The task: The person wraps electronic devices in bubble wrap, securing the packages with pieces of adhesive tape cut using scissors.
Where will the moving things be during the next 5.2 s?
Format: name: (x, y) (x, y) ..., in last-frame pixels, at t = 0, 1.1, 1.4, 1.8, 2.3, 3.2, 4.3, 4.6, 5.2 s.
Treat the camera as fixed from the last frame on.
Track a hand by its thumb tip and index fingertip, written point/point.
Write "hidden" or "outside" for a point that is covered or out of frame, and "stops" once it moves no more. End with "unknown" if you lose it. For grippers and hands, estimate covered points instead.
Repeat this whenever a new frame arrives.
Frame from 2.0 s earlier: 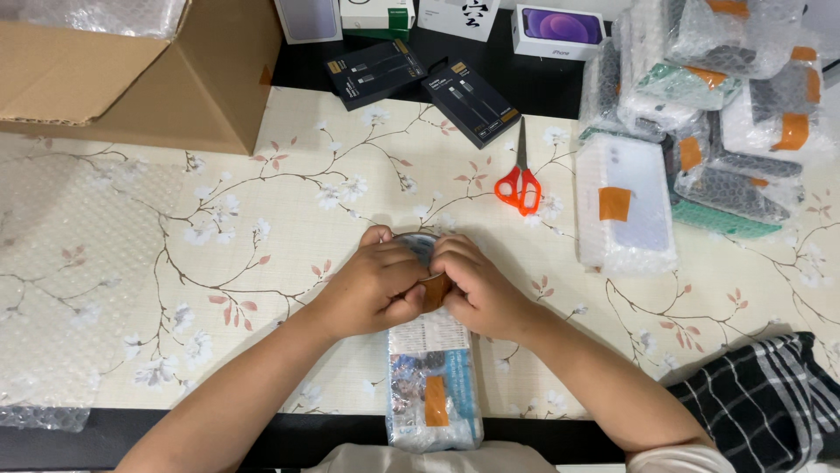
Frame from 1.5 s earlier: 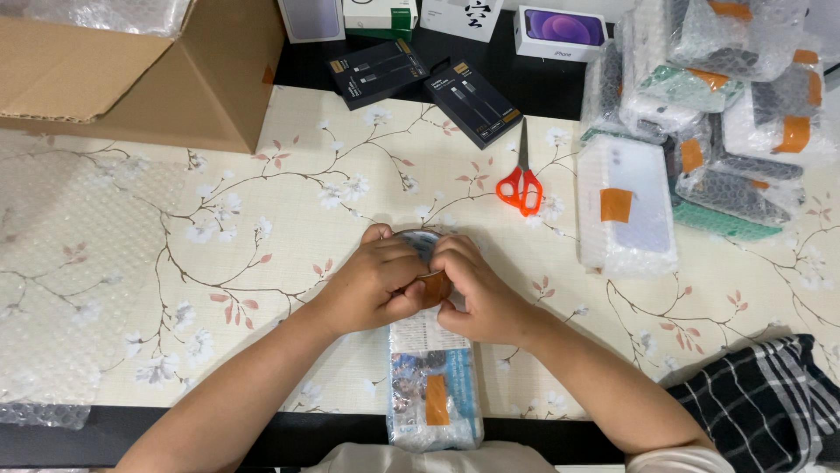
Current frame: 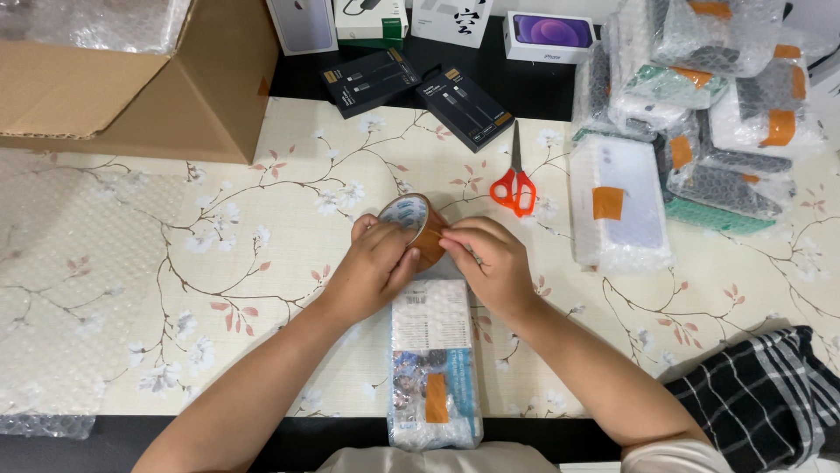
brown packing tape roll: (412, 231) (424, 238) (416, 237) (413, 237) (425, 241) (437, 243) (425, 223) (421, 221) (420, 215)
left hand: (417, 254)/(422, 242) (425, 261)/(426, 250) (426, 260)/(422, 254) (425, 264)/(421, 255) (424, 268)/(420, 263) (415, 262)/(418, 268) (448, 189)/(441, 176) (437, 187)/(429, 180) (428, 179)/(422, 173)
right hand: (444, 238)/(441, 233) (448, 249)/(435, 227) (431, 235)/(426, 229) (426, 227)/(431, 227) (444, 233)/(435, 210) (468, 207)/(466, 203) (432, 187)/(424, 145) (497, 167)/(511, 169) (511, 198)/(531, 195)

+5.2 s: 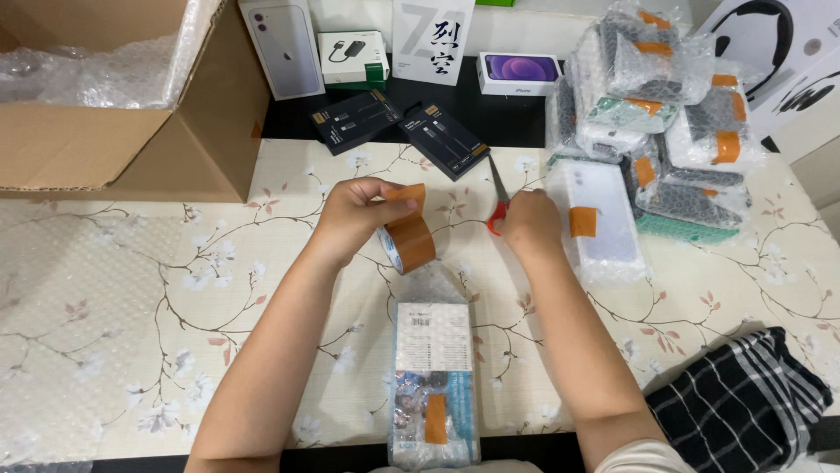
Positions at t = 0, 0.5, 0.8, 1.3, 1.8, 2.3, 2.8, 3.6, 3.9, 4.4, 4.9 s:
brown packing tape roll: (408, 242) (406, 245) (408, 246) (409, 250) (409, 248) (410, 241) (338, 209) (306, 207) stops
orange-handled scissors: (503, 204) (517, 199) (486, 219) (463, 215) (460, 220) (493, 219) (479, 224) stops
piece of brown tape: hidden hidden hidden hidden (400, 190) (370, 225) (370, 233) (386, 269) (412, 295) (429, 331) (416, 345)
left hand: (415, 208)/(409, 203) (415, 208)/(406, 201) (419, 215)/(409, 204) (421, 219)/(413, 208) (403, 189)/(404, 187) (371, 212)/(388, 227) (373, 243)/(359, 260) (394, 266)/(359, 260) (373, 280)/(374, 297) (395, 302)/(375, 285) (398, 341)/(397, 347)
right hand: (494, 221)/(513, 218) (542, 250)/(544, 186) (510, 258)/(505, 212) (486, 249)/(474, 206) (494, 238)/(484, 212) (507, 252)/(516, 211) (484, 266)/(488, 251) (424, 256)/(420, 262) (418, 297)/(418, 299) (436, 325)/(435, 330) (430, 342)/(428, 351)

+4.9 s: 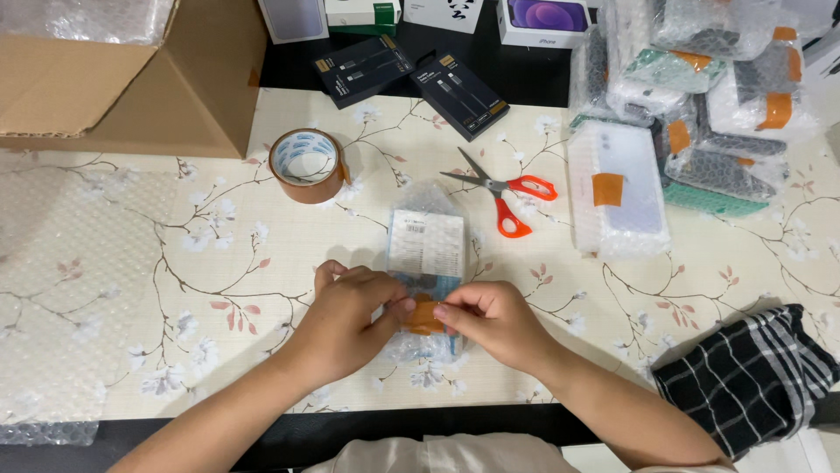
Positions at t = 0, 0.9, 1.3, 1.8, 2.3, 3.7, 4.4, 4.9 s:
bubble-wrapped blue and white box: (425, 281) (424, 280) (425, 277) (421, 276) (422, 278) (437, 306) (441, 266) (434, 280)
piece of brown tape: (423, 314) (422, 308) (418, 311) (414, 315) (409, 320) (438, 340) stops
left hand: (404, 310)/(403, 316) (408, 305)/(387, 293) (396, 303)/(392, 293) (366, 276)/(385, 267) (412, 357)/(417, 280) (418, 268)/(391, 238) (433, 189)/(402, 131) (429, 218)/(415, 174)
right hand: (439, 312)/(436, 320) (430, 318)/(445, 262) (420, 375)/(396, 323) (415, 360)/(390, 321) (421, 362)/(398, 301) (453, 259)/(464, 230) (460, 187)/(488, 135) (435, 203)/(434, 185)

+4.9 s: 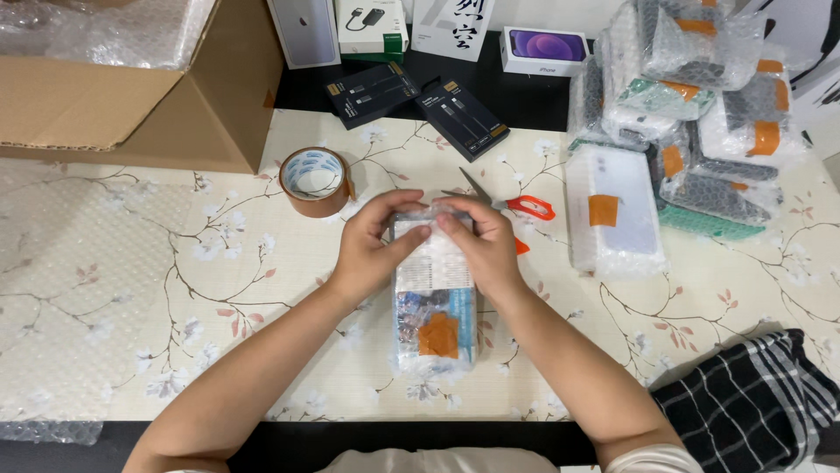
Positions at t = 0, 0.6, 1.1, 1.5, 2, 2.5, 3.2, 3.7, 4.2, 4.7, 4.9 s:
brown packing tape roll: (315, 181) (315, 178) (348, 179) (350, 207) (354, 218) (358, 225) (356, 229) (350, 234) (351, 232) (351, 231) (358, 207)
orange-handled scissors: (499, 206) (499, 206) (496, 206) (487, 199) (498, 207) (498, 207) (511, 200) (433, 173) (414, 173) (416, 172) (421, 162)
bubble-wrapped blue and white box: (434, 292) (428, 306) stops
piece of brown tape: hidden hidden hidden hidden hidden hidden hidden hidden hidden (360, 177) (348, 153)
left hand: (430, 232)/(418, 190) (342, 206)/(338, 150) (348, 181)/(346, 142) (343, 190)/(342, 181) (341, 185)/(341, 184) (345, 178)/(347, 176) (342, 190)/(350, 185) (341, 192)/(351, 187) (339, 189)/(349, 184) (341, 183)/(349, 180) (336, 162)/(340, 162)
right hand: (436, 217)/(436, 201) (425, 234)/(422, 213) (508, 219)/(516, 202) (467, 220)/(475, 210) (352, 237)/(372, 240) (351, 253)/(365, 237) (524, 232)/(539, 206) (484, 196)/(465, 158) (461, 189)/(442, 155) (454, 179)/(441, 156) (454, 178)/(440, 156)

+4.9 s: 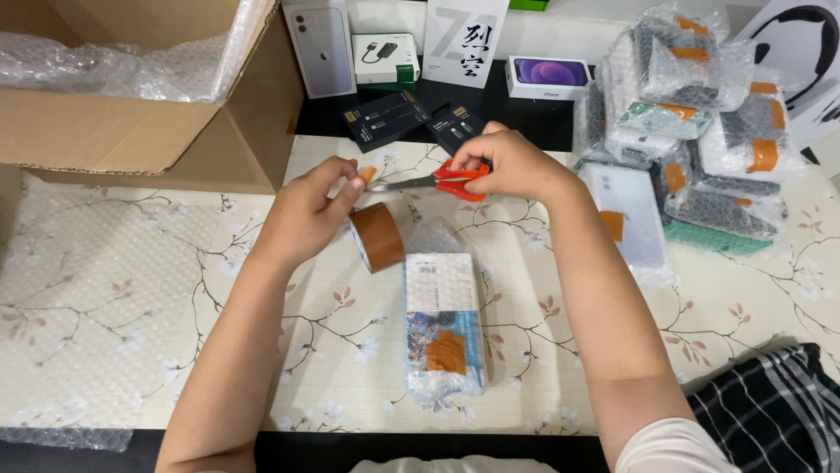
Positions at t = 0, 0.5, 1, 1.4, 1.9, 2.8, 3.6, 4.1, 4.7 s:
orange-handled scissors: (434, 181) (522, 227) stops
bubble-wrapped blue and white box: (444, 322) (444, 322) (444, 322) (444, 318) (450, 366) (453, 368) (456, 392) stops
piece of brown tape: (366, 173) (352, 166) (361, 176) (415, 252) (401, 249) (412, 306) (460, 343) (460, 334) (470, 307)
left hand: (356, 182)/(359, 182) (343, 169)/(349, 182) (356, 181)/(335, 183) (414, 246)/(399, 232) (393, 251)/(440, 279) (399, 301)/(443, 279) (458, 346)/(454, 317) (463, 347)/(453, 315) (438, 321)/(425, 271)
right hand: (464, 196)/(451, 176) (530, 259)/(548, 236) (488, 246)/(500, 236) (447, 272)/(453, 250) (446, 276)/(448, 276) (444, 284)/(453, 272) (459, 341)/(451, 319) (471, 372)/(462, 333) (483, 324)/(481, 310)

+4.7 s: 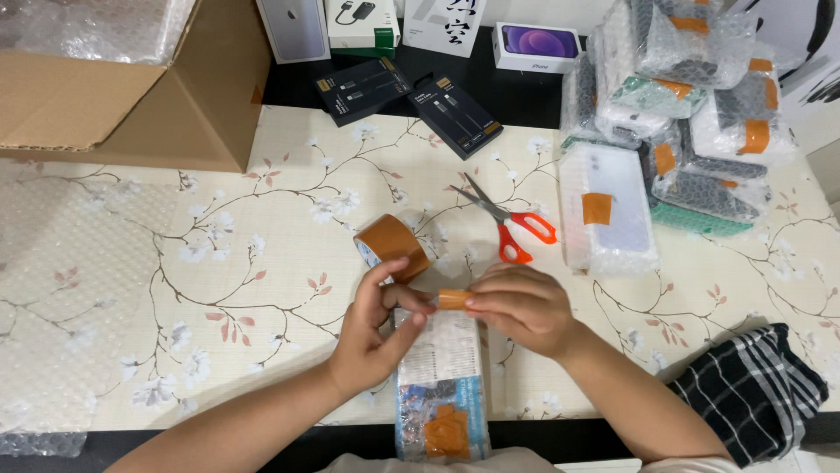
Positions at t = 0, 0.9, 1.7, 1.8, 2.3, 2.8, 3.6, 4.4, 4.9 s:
bubble-wrapped blue and white box: (440, 384) (442, 387) (443, 391) (444, 392) (445, 390) (445, 387) (447, 379) (465, 239) (460, 138)
piece of brown tape: (454, 300) (441, 319) (449, 322) (445, 321) (446, 322) (447, 317) (446, 312) (568, 231) hidden
left hand: (420, 315)/(407, 262) (436, 343)/(401, 241) (434, 329)/(408, 250) (438, 330)/(415, 257) (438, 330)/(441, 305) (438, 328)/(435, 304) (443, 330)/(441, 285) (426, 307)/(404, 228) (363, 151)/(366, 104)
right hand: (468, 317)/(467, 302) (452, 323)/(449, 319) (464, 343)/(454, 321) (446, 336)/(455, 324) (447, 335)/(442, 314) (461, 306)/(449, 295) (446, 310)/(436, 285) (596, 229)/(576, 200) (536, 148)/(524, 147)

